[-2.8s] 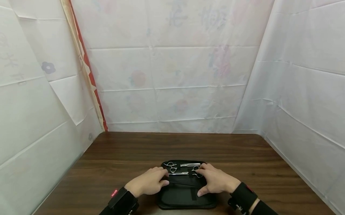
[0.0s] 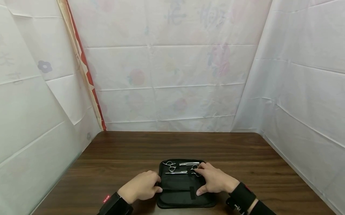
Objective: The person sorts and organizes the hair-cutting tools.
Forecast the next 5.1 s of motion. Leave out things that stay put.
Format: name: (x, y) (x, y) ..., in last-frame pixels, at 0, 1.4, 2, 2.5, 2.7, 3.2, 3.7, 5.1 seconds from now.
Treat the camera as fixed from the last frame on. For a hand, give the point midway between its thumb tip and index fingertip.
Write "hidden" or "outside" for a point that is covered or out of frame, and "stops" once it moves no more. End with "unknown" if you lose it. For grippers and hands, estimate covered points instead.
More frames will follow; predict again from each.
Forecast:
black hair comb: (174, 186) (177, 187) (179, 187) stops
left hand: (156, 190) (161, 193) (164, 192) (165, 192) (166, 192) (168, 191) (169, 192) (163, 191)

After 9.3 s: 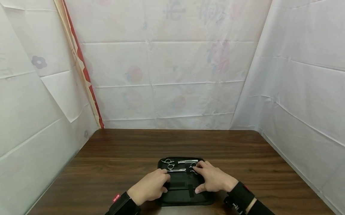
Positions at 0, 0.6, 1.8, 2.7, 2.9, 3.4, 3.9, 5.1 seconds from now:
left hand: (163, 190) (163, 190) (158, 168) (158, 162) stops
right hand: (188, 180) (189, 179) (193, 165) (195, 162) (196, 161) (196, 161) (196, 161) (196, 158)

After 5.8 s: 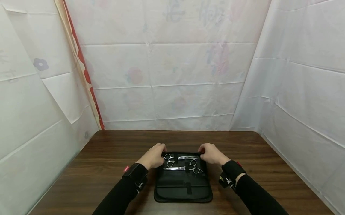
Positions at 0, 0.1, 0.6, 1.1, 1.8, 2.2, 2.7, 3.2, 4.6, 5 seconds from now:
black zippered tool case: (183, 177) (183, 176) (183, 174) (183, 170) (182, 167) (181, 164) (181, 163) (181, 164) (182, 169) (182, 169)
left hand: (159, 157) (159, 156) (158, 154) (158, 151) (158, 148) (157, 146) (157, 147) (162, 149) (170, 167) (170, 167)
right hand: (196, 155) (196, 155) (195, 152) (195, 149) (195, 147) (195, 145) (195, 146) (194, 149) (186, 165) (187, 166)

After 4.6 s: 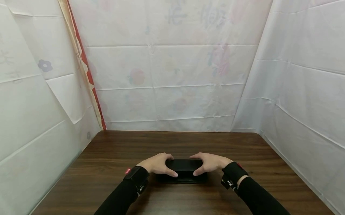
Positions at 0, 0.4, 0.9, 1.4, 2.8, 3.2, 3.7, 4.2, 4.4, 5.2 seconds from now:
right hand: (187, 166) (188, 167) (187, 163) (187, 167) (190, 162) (200, 158) (201, 164) stops

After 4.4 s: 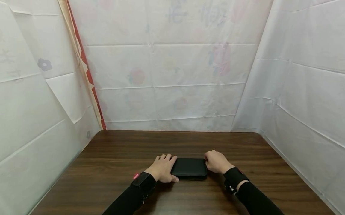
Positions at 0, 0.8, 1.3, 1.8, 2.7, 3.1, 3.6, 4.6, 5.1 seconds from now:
right hand: (202, 164) (203, 164) (205, 166) (203, 165) (205, 165) (205, 166) (206, 167) (207, 168) (207, 170)

